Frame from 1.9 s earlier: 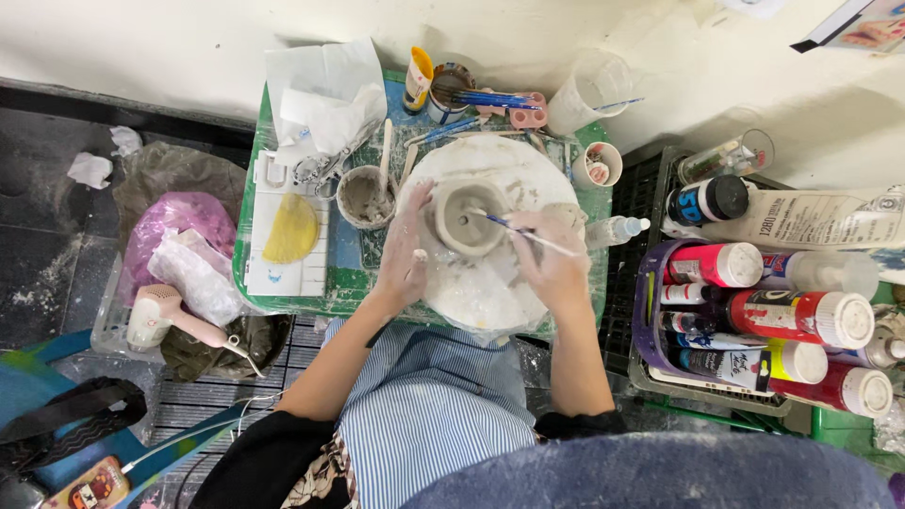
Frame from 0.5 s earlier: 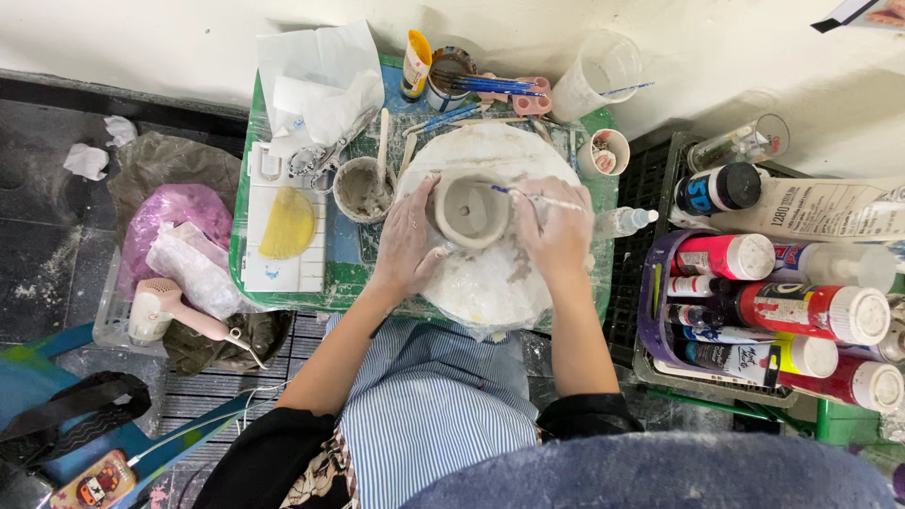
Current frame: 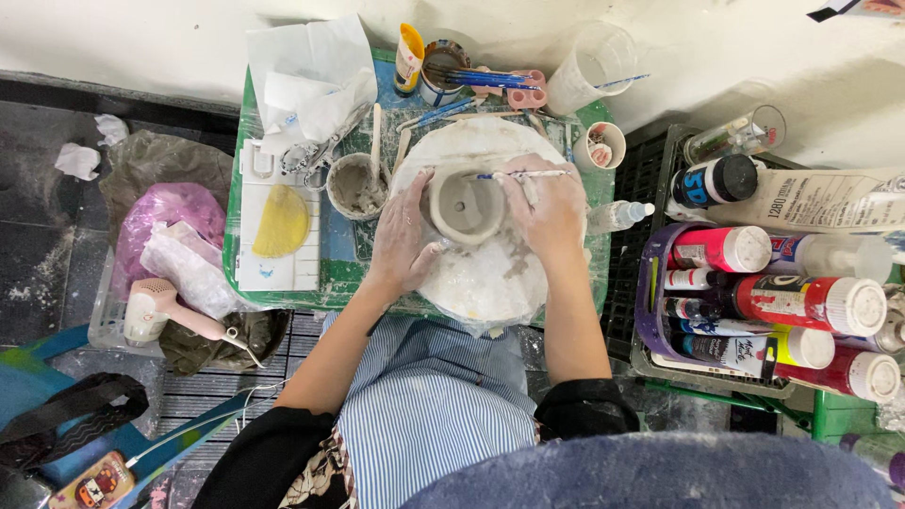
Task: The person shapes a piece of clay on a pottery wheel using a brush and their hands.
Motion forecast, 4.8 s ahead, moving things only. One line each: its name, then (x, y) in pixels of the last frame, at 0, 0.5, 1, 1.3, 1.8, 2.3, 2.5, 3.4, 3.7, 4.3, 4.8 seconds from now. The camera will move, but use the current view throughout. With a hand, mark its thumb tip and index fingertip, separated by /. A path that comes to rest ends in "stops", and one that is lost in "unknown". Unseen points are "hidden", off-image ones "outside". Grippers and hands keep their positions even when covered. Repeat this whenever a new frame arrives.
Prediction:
blue and white paintbrush: (518, 174) (517, 209) (513, 203) (538, 197) (534, 203) (521, 203) (530, 211) (554, 180) (566, 181) (601, 204) (593, 179)
small gray clay pot: (467, 204) (467, 201) (467, 201) (468, 201) (469, 201) (469, 201) (468, 200) (537, 201) stops
lump of gray clay: (525, 256) (525, 256) (525, 256) (525, 256) (525, 256) (525, 256) (525, 256) (525, 256) (525, 256) (525, 256) (461, 250)
left hand: (443, 242)/(419, 172) (442, 238)/(420, 170) (442, 238)/(421, 169) (444, 238)/(422, 168) (443, 238)/(422, 169) (442, 238)/(422, 169) (443, 237)/(420, 169) (411, 207)/(390, 156) (437, 202)/(410, 140) (437, 228)/(430, 173) (467, 285)/(457, 219)
right hand: (499, 181)/(505, 176) (497, 204)/(497, 197) (495, 204)/(497, 199) (510, 199)/(513, 194) (508, 204)/(510, 197) (498, 200)/(502, 195) (506, 205)/(504, 202) (540, 178)/(549, 174) (559, 182)/(565, 176) (588, 201)/(596, 200) (589, 178)/(589, 174)

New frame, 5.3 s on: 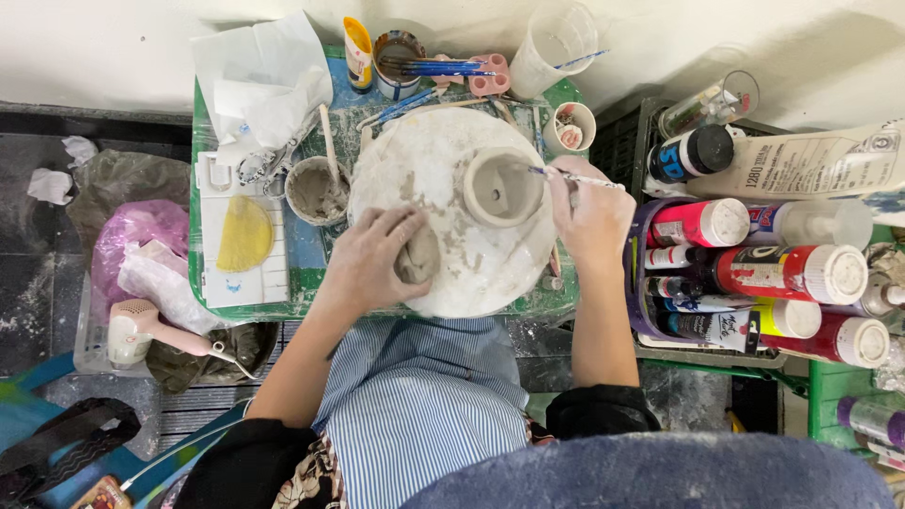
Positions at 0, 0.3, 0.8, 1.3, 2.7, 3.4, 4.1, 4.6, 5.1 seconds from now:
blue and white paintbrush: (568, 177) (611, 191) (384, 202) (344, 176) (574, 218) (576, 206) (544, 210) (548, 190) (571, 207)
lump of gray clay: (416, 252) (419, 170) (410, 159) stops
left hand: (425, 279)/(419, 210) (434, 204)/(412, 126) (324, 227)/(285, 192) (309, 239)/(260, 200) (437, 263)/(428, 216) (439, 251)/(425, 204) (442, 251)/(424, 204) (442, 251)/(426, 202) (403, 221)/(394, 183)
right hand: (547, 173)/(551, 173) (597, 179)/(600, 182) (400, 206)/(401, 198) (338, 180)/(342, 177) (584, 219)/(586, 213) (569, 205)/(569, 204) (541, 206)/(547, 202) (543, 191)/(547, 188) (577, 205)/(575, 201)

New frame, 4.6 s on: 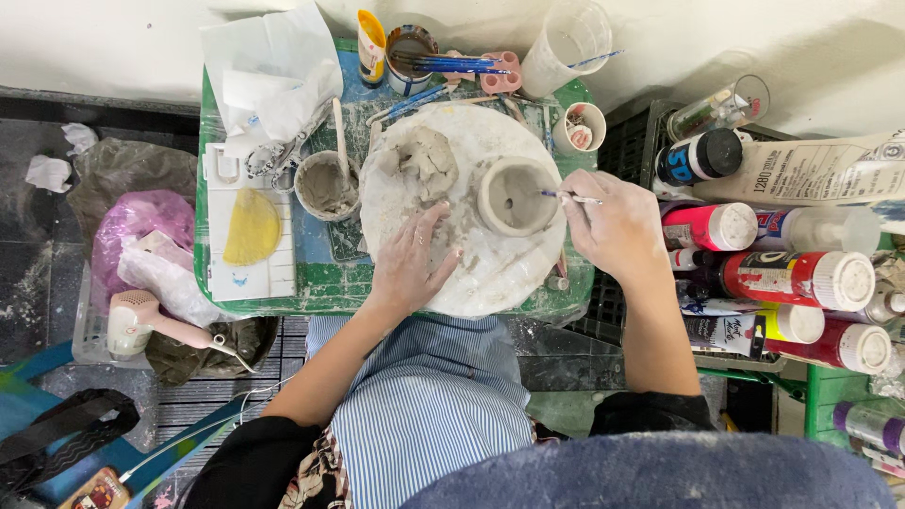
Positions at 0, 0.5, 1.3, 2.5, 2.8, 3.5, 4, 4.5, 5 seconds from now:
blue and white paintbrush: (568, 197) (591, 214) (530, 258) (522, 255) (554, 224) (555, 237) (559, 238) (564, 241) (591, 48)
left hand: (456, 255)/(442, 206) (418, 224)/(410, 185) (415, 226)/(415, 192) (407, 222)/(412, 189) (408, 223)/(411, 190) (409, 225)/(411, 192) (410, 227)/(412, 195) (414, 228)/(410, 192) (412, 232)/(405, 192)
right hand: (563, 198)/(567, 195) (597, 212)/(595, 209) (532, 260)/(528, 249) (529, 254)/(522, 245) (556, 231)/(550, 223) (560, 235)/(558, 227) (558, 227)/(562, 223) (574, 229)/(573, 224) (594, 47)/(604, 46)

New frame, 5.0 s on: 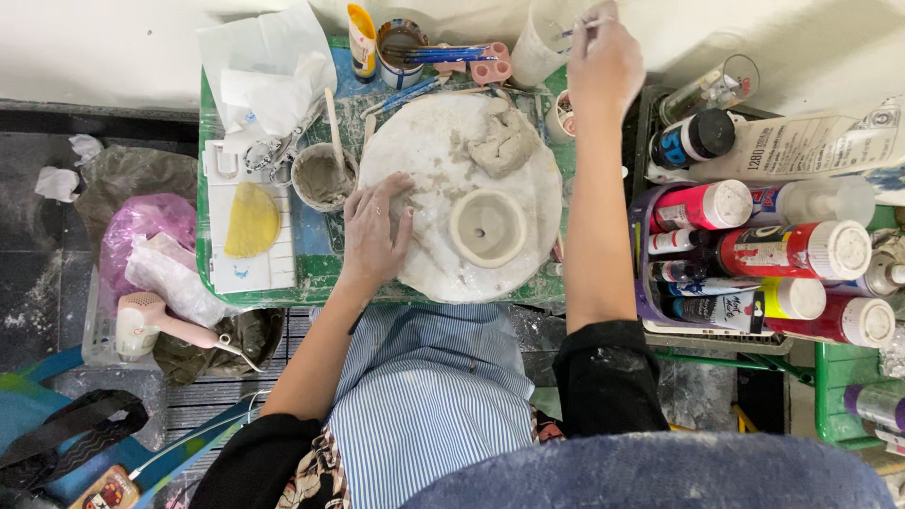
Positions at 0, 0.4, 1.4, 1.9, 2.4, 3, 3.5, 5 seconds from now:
blue and white paintbrush: (580, 27) (660, 84) (549, 221) (542, 229) (527, 237) (494, 196) (485, 211) (516, 174)
small gray clay pot: (488, 228) (488, 228) (488, 228) (488, 228) (488, 228) (443, 211) stops
left hand: (407, 214)/(399, 174) (406, 214)/(397, 174) (404, 214)/(395, 175) (404, 215)/(394, 174) (401, 207)/(398, 172) (395, 254)/(387, 176) (443, 291)/(407, 173) (445, 270)/(403, 157)
right hand: (583, 26)/(593, 25) (656, 74)/(649, 79) (541, 219)/(543, 217) (528, 221)/(533, 221) (515, 221)/(522, 225) (485, 199)/(484, 192) (483, 214)/(479, 202) (499, 182)/(492, 181)

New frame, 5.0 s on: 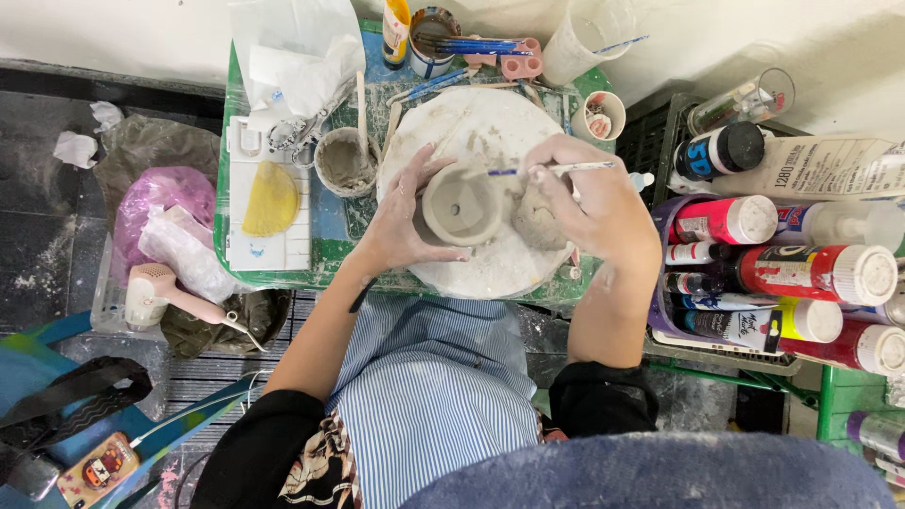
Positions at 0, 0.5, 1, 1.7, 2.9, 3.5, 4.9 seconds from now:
blue and white paintbrush: (544, 168) (554, 158) (565, 179) (536, 191) (560, 185) (516, 198) (616, 197)
small gray clay pot: (461, 205) (460, 206) (463, 206) (470, 213) (479, 218) stops
left hand: (461, 260)/(428, 143) (460, 258)/(426, 143) (463, 258)/(424, 147) (470, 261)/(456, 155) (475, 276)/(458, 156) (489, 273)/(452, 153) (483, 273)/(462, 165)
right hand: (527, 175)/(520, 173) (539, 163)/(533, 161) (543, 178)/(542, 178) (532, 191)/(531, 186) (556, 212)/(551, 201) (508, 222)/(505, 204) (610, 221)/(605, 211)

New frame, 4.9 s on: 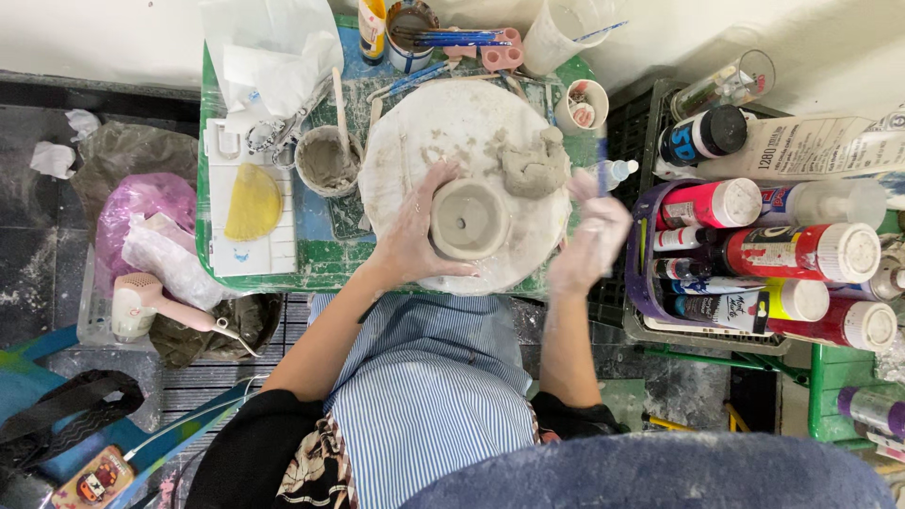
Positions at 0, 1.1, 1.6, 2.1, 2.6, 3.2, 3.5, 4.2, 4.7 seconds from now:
blue and white paintbrush: (600, 191) (559, 180) (552, 139) (489, 110) (497, 140) (532, 154) (506, 139) (545, 138) (535, 239)
right hand: (595, 215)/(589, 206) (552, 178)/(554, 183) (544, 131)/(540, 142) (485, 96)/(490, 106) (490, 136)/(495, 139) (528, 139)/(532, 144) (492, 145)/(501, 147) (528, 137)/(534, 132) (522, 238)/(532, 230)

